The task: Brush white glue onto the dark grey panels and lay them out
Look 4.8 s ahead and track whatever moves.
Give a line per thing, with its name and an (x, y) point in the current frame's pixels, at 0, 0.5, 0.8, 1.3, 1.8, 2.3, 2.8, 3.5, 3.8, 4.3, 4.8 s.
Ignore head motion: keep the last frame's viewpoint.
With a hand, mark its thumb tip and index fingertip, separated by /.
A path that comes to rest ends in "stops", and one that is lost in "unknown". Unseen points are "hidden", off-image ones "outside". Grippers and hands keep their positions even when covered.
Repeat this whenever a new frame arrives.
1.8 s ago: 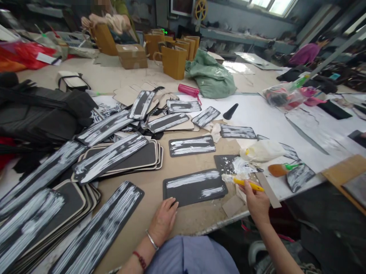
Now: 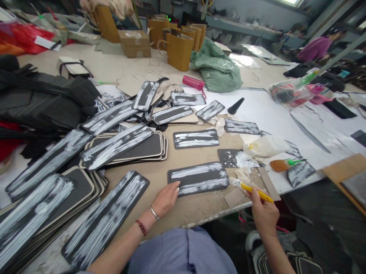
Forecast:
yellow-handled glue brush: (252, 190) (186, 190) (184, 202) (206, 192) (225, 184) (217, 188) stops
left hand: (178, 188)/(181, 183) (175, 205)/(180, 198) (174, 207)/(180, 197) (173, 208)/(180, 198) (174, 205)/(178, 196) (171, 193)/(173, 184) (172, 193)/(175, 185) (168, 179)/(173, 171) (167, 177)/(174, 170) (173, 176)/(176, 172) (168, 181)/(175, 173)
right hand: (254, 189)/(253, 188) (187, 195)/(182, 187) (185, 207)/(179, 200) unknown

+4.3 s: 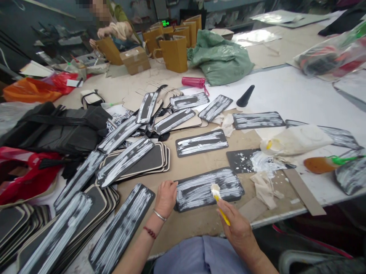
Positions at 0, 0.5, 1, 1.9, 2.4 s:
left hand: (175, 189)/(179, 184) (170, 194)/(178, 185) (170, 192)/(175, 188) (181, 214)/(180, 213) (178, 210)/(179, 213)

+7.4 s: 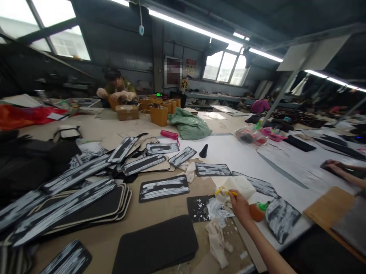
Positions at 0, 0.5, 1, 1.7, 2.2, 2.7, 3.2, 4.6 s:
yellow-handled glue brush: (229, 193) (211, 206) (187, 223) (162, 229) (204, 223) (205, 243) (135, 272) (186, 238)
dark grey panel: (157, 244) (157, 244) (148, 244) (143, 243) (147, 242) (143, 244) (142, 247) (148, 241)

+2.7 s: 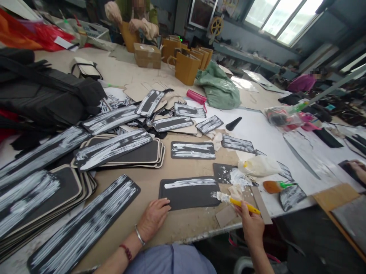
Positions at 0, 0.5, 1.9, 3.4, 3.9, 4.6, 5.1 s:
yellow-handled glue brush: (237, 202) (185, 209) (225, 197) (231, 194) (240, 195) (238, 204) (207, 202)
left hand: (165, 210)/(171, 208) (161, 191)/(166, 192) (166, 210)/(172, 203) (164, 210)/(164, 216) (165, 212)/(166, 214) (165, 211)/(166, 214) (159, 214)/(165, 203)
right hand: (242, 201)/(239, 205) (191, 208)/(189, 206) (222, 204)/(219, 197) (231, 194)/(230, 193) (241, 195)/(238, 192) (240, 205)/(237, 204) (213, 200)/(211, 200)

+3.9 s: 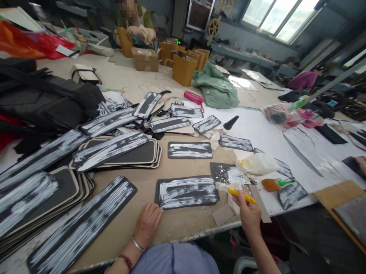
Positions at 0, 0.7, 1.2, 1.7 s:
yellow-handled glue brush: (237, 193) (233, 202) (203, 200) (204, 201)
left hand: (161, 211)/(162, 213) (161, 210)/(162, 213) (155, 213)/(162, 203) (157, 208)/(163, 202)
right hand: (237, 193)/(235, 191) (235, 203)/(233, 202) (208, 199)/(207, 199) (208, 200)/(207, 200)

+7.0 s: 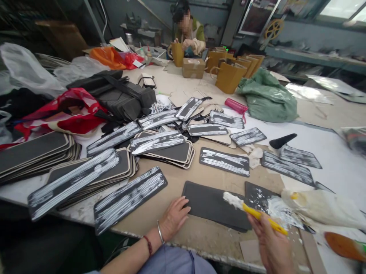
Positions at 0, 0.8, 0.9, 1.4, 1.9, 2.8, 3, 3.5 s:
yellow-handled glue brush: (254, 213) (237, 207) (249, 211) (247, 225) (219, 223) (274, 240) (254, 231) (234, 223)
left hand: (184, 215)/(190, 210) (185, 210)/(191, 209) (185, 209)/(190, 208) (184, 204)/(191, 202) (181, 203)/(190, 204) (184, 210)/(191, 206) stops
right hand: (263, 216)/(261, 216) (242, 207)/(241, 207) (253, 212)/(251, 214) (255, 229)/(252, 226) (225, 225)/(223, 223) (276, 242)/(275, 238) (253, 236)/(253, 229) (236, 228)/(236, 221)

